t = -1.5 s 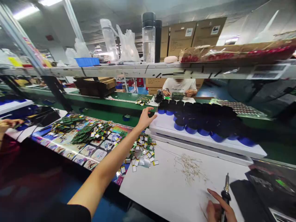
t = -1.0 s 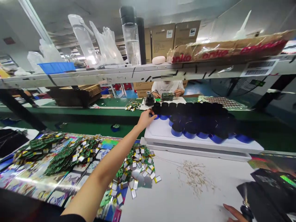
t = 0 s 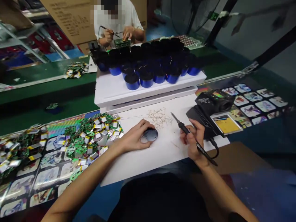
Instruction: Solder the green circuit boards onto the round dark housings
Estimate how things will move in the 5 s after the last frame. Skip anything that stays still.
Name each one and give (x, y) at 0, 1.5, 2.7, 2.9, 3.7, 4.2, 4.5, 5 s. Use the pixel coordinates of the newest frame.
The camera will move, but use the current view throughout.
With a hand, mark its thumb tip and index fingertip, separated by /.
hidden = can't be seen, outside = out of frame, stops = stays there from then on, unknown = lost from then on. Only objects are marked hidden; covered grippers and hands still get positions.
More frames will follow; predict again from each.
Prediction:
black soldering iron: (185, 129) (170, 130) (168, 128) (168, 128) (161, 120) (173, 123) (169, 126) (171, 122)
round dark blue housing: (150, 134) (145, 131) (144, 133) stops
green circuit board with battery: hidden hidden (87, 124) (83, 124) (145, 128) (157, 129) stops
left hand: (150, 141)/(155, 129) (139, 136)/(142, 130) (84, 127)/(87, 123) (80, 124)/(84, 121) (144, 127)/(143, 122) (65, 155)/(64, 151) (77, 182)/(74, 173) (65, 178)/(61, 178)
right hand: (188, 134)/(188, 121) (162, 139)/(161, 134) (158, 141)/(159, 133) (158, 139)/(159, 134) (145, 137)/(147, 127) (153, 137)/(159, 127) (152, 137)/(157, 128) (152, 136)/(158, 131)

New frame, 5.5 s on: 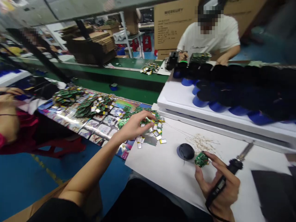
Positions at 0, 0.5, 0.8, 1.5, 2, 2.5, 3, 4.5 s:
black soldering iron: (234, 168) (237, 166) (212, 157) (221, 161) (218, 154) (217, 153) (218, 155) (218, 156)
round dark blue housing: (185, 152) (190, 150) (188, 148) (190, 149) stops
green circuit board with battery: (201, 160) (206, 156) (192, 153) (191, 153) (192, 150) stops
left hand: (154, 123)/(155, 120) (187, 155)/(188, 155) (188, 149)/(189, 147) (192, 153)/(187, 151) (193, 156)/(190, 154) (193, 151)/(190, 153) (194, 151)/(188, 153) (193, 157)/(189, 155)
right hand: (193, 162)/(207, 162) (202, 164)/(218, 160) (191, 162)/(196, 153) (195, 161)/(202, 155) (194, 156)/(200, 153) (194, 155)/(200, 153) (194, 155)/(200, 155) (191, 158)/(199, 155)

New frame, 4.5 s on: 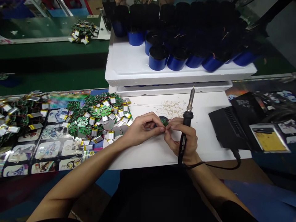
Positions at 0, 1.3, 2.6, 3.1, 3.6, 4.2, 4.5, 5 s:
black soldering iron: (187, 118) (199, 124) (189, 134) (188, 134) (192, 135) (191, 127) (185, 122) (181, 118)
left hand: (167, 130)/(163, 129) (160, 127)/(160, 129) (158, 127)/(159, 129) (159, 127)/(159, 130) (158, 127)/(159, 129) (159, 127)/(159, 129) (161, 127)/(160, 129) (163, 128)/(163, 128)
right hand: (166, 130)/(171, 128) (186, 138)/(186, 133) (188, 132)/(188, 131) (187, 131)/(188, 132) (192, 133)/(193, 133) (177, 138)/(177, 132) (165, 133)/(170, 125) (167, 130)/(167, 124)

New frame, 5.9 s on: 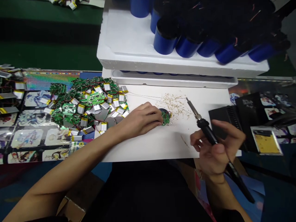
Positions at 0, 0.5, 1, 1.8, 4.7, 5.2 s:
black soldering iron: (205, 128) (191, 145) (188, 144) (206, 142) hidden (201, 128)
round dark blue housing: (164, 115) (163, 116) (162, 116) (163, 116) outside outside
green circuit board with battery: (165, 118) (164, 118) (163, 118) (164, 118) hidden (20, 25)
round dark blue housing: (140, 7) (140, 7) (140, 7) (140, 7) outside (162, 122)
left hand: (162, 123)/(162, 124) (162, 123)/(162, 124) (162, 123)/(163, 124) (162, 122)/(162, 124) (138, 7)/outside (162, 135)/(161, 130)
right hand: (213, 142)/(213, 124) (192, 147)/(191, 142) (189, 147)/(188, 142) (208, 144)/(210, 139) unknown

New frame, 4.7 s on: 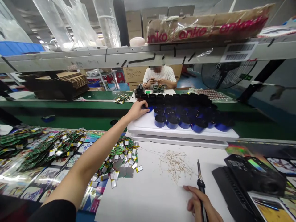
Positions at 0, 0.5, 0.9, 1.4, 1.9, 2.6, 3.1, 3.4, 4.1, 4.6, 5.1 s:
black soldering iron: hidden (201, 190) (202, 188) (203, 185) (190, 171) (174, 179) (177, 176) (181, 175) (177, 166) (176, 167) (189, 179)
round dark blue housing: (149, 107) (162, 175) (161, 180) (161, 180) (161, 180) (157, 180) (159, 177) stops
green circuit board with battery: hidden hidden (119, 146) (143, 155) (171, 173) (159, 183) (162, 180) (161, 179) (160, 179) (159, 179) (163, 178)
left hand: (149, 110)/(147, 108) (162, 190)/(161, 184) (123, 148)/(121, 146) (144, 157)/(140, 149) (167, 169)/(167, 161) (160, 171)/(159, 170) (160, 170)/(157, 171) (162, 175)/(160, 175) (162, 180)/(161, 179) (162, 175)/(159, 177) (159, 180)/(159, 183)

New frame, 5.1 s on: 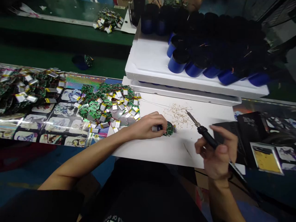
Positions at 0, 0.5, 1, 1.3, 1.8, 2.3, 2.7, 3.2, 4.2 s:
black soldering iron: (205, 133) (198, 138) (192, 141) (191, 141) (194, 142) (194, 131) (189, 126) (192, 125) (190, 150)

